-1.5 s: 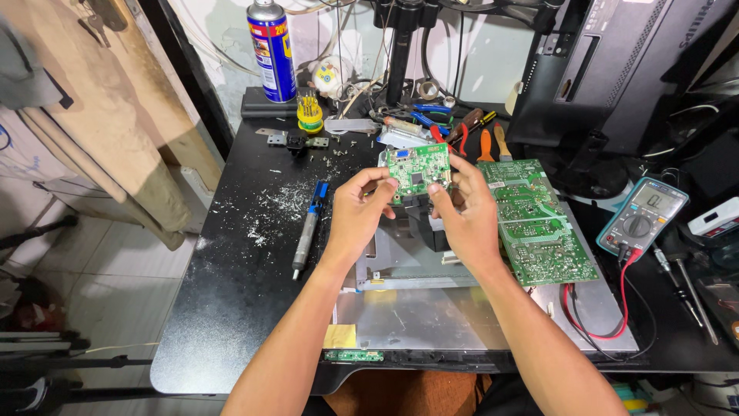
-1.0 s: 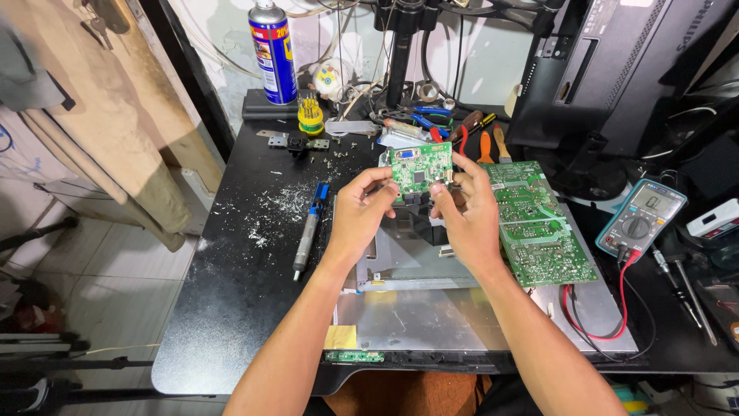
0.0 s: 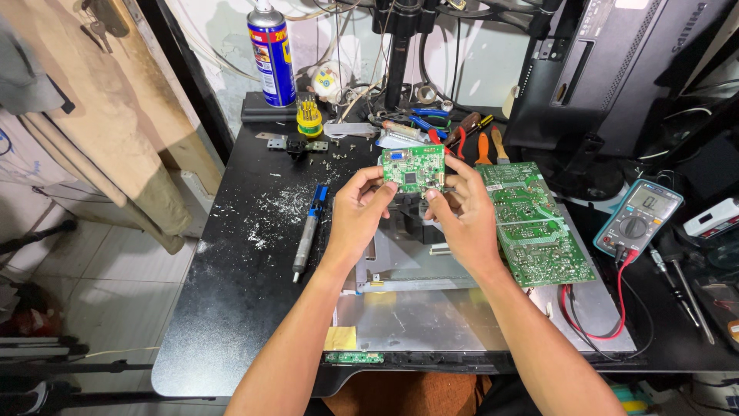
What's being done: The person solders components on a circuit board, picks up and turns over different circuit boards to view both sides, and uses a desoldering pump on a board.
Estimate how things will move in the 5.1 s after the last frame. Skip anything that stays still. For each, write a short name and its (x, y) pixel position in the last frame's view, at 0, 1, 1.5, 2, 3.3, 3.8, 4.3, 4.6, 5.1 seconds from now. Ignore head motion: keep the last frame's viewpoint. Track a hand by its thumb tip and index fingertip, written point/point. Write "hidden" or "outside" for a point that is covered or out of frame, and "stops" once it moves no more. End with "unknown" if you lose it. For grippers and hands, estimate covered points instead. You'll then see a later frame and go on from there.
small green circuit board with ribbon cable: (413, 169) (404, 177) (417, 168) (424, 163) (371, 158) (285, 149) (248, 162) (250, 170) (254, 171)
left hand: (393, 186)/(394, 174) (387, 179)/(393, 182) (388, 178)/(383, 162) (402, 189)/(393, 163) (378, 170)/(388, 160) (255, 150)/(275, 136) (140, 208)/(170, 165) (124, 219)/(143, 182) (169, 189)/(194, 165)
right hand: (429, 195)/(444, 159) (420, 203)/(430, 173) (435, 193)/(442, 172) (438, 190)/(448, 172) (376, 210)/(381, 157) (298, 180)/(285, 130) (257, 180)/(259, 142) (266, 190)/(265, 164) (296, 160)/(296, 150)

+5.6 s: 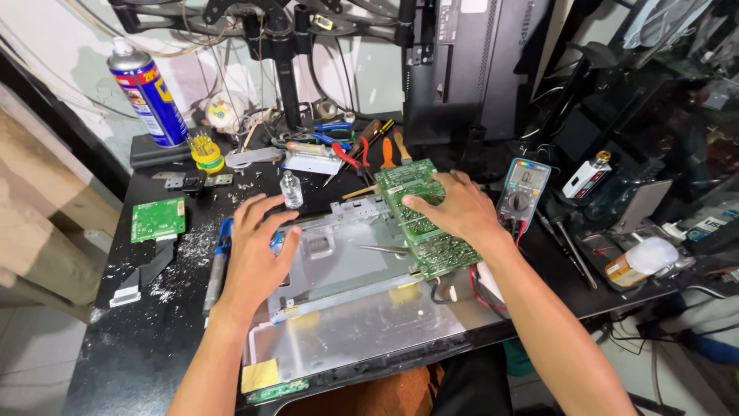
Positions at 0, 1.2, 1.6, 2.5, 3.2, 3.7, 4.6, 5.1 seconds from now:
large green and tan circuit board: (427, 217) (362, 219) (356, 220) (354, 219) (351, 218) (341, 206) (331, 198) (328, 196)
left hand: (295, 233)/(294, 217) (321, 253)/(311, 218) (316, 249)/(311, 219) (312, 245)/(308, 218) (306, 242)/(305, 216) (298, 237)/(296, 209) (290, 236)/(286, 207) (289, 235)/(283, 205)
right hand: (406, 206)/(435, 172) (384, 201)/(384, 200) (386, 210)/(382, 202) (387, 214)/(374, 193) (381, 212)/(372, 192) (385, 213)/(370, 208) (381, 222)/(363, 222) (377, 221)/(360, 223)

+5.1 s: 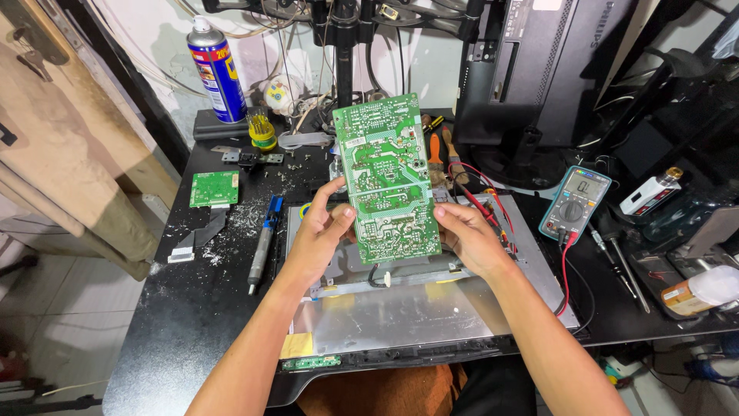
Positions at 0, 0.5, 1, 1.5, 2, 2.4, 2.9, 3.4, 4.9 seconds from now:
large green and tan circuit board: (388, 180) (390, 180) (394, 181) (393, 180) (392, 179) (392, 179) (392, 180) (391, 180) (490, 172)
left hand: (353, 212)/(349, 183) (355, 211)/(352, 181) (357, 211)/(356, 182) (357, 211)/(354, 184) (357, 210)/(353, 183) (357, 210)/(353, 184) (357, 210)/(353, 185) (356, 211)/(352, 185) (484, 178)/(492, 172)
right hand: (439, 211)/(420, 211) (441, 211)/(422, 210) (442, 213)/(424, 210) (443, 213)/(425, 208) (445, 215)/(429, 209) (444, 215)/(429, 210) (444, 217)/(427, 210) (444, 215)/(427, 209) (496, 222)/(491, 187)

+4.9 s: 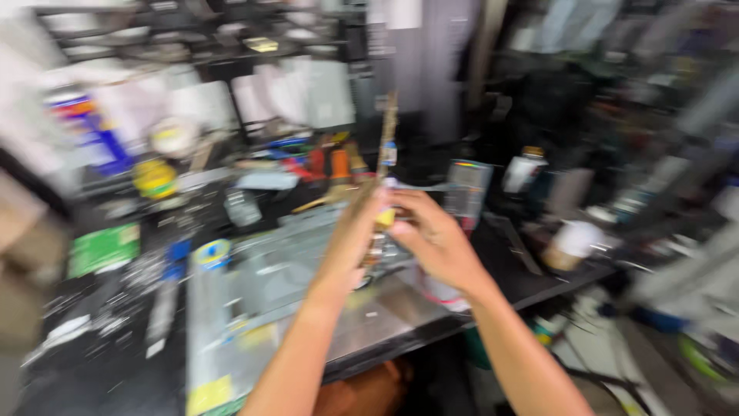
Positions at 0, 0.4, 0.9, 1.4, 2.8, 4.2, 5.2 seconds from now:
large green and tan circuit board: (385, 185) (483, 191) (551, 198) (556, 197) (276, 196) (273, 200) (280, 200)
blue-handled soldering iron: hidden hidden outside outside (345, 176) (394, 159) (393, 161)
left hand: (379, 191)/(392, 184) (445, 180)/(501, 178) (527, 179)/(565, 176) (506, 184)/(579, 190) (269, 212)/(282, 198) (248, 204)/(299, 186) (261, 207)/(310, 191)
right hand: (395, 229)/(387, 198) (712, 191)/(715, 184) outside outside (335, 205)/(334, 198) (377, 184)/(384, 181) (375, 187)/(384, 183)

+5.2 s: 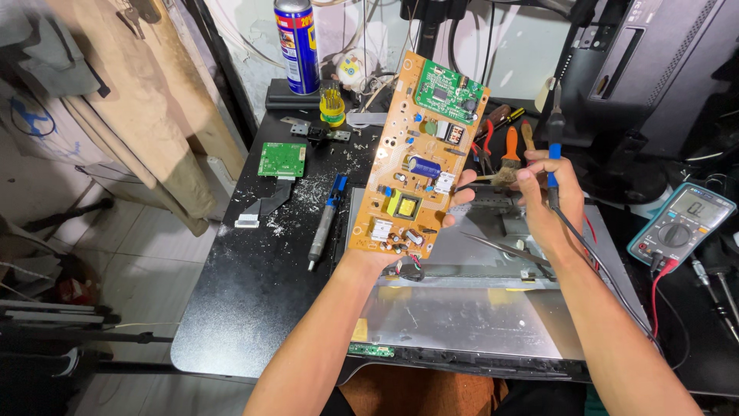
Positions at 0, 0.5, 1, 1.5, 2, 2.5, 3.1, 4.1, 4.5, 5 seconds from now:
large green and tan circuit board: (418, 159) (424, 166) (440, 160) (445, 167) (471, 186) (466, 221) (469, 221) (475, 224) stops
blue-handled soldering iron: (554, 148) (559, 149) (562, 147) (565, 150) (582, 155) (582, 158) (568, 159) (557, 176) (563, 163) (507, 198)
blue and yellow solder spool: (374, 197) (374, 197) (374, 197) (374, 197) (374, 197) (374, 197) (374, 197) (373, 201) (406, 179) (455, 197)
left hand: (398, 161)/(451, 157) (419, 175)/(416, 159) (425, 185)/(409, 152) (427, 191)/(413, 159) (441, 201)/(429, 167) (445, 225)/(433, 201) (443, 215)/(415, 186) (384, 214)/(386, 188) (416, 192)/(419, 177) (460, 215)/(468, 179)
right hand: (521, 172)/(531, 169) (526, 172)/(535, 171) (547, 167)/(541, 165) (569, 165)/(570, 140) (580, 167)/(577, 148) (582, 166)/(575, 149) (571, 167)/(567, 150) (590, 165)/(554, 174) (590, 165)/(567, 155) (478, 216)/(497, 201)

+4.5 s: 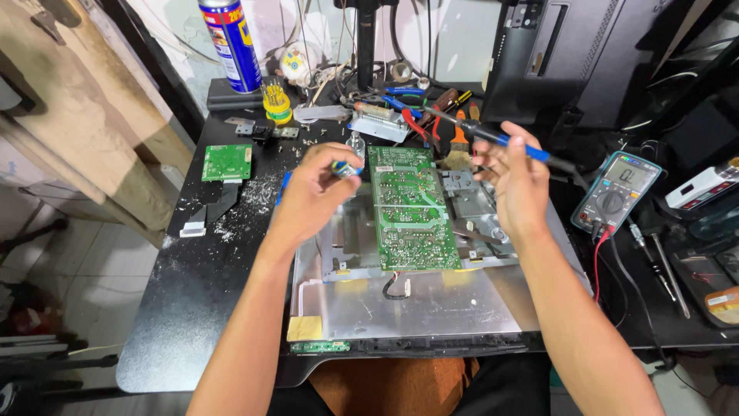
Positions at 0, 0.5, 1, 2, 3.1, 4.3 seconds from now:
blue-handled soldering iron: (500, 139) (448, 178) (462, 179) (499, 151) (492, 171) (487, 173)
blue and yellow solder spool: (345, 169) (393, 184) (391, 195) (351, 186) (359, 195) (364, 198)
left hand: (357, 181)/(358, 165) (402, 200)/(403, 162) (396, 209)/(401, 187) (364, 190)/(366, 180) (372, 197)/(375, 187) (379, 199)/(381, 190)
right hand: (523, 138)/(503, 130) (422, 199)/(438, 183) (433, 187)/(447, 176) (504, 144)/(499, 140) (495, 159)/(511, 147) (488, 163)/(491, 151)

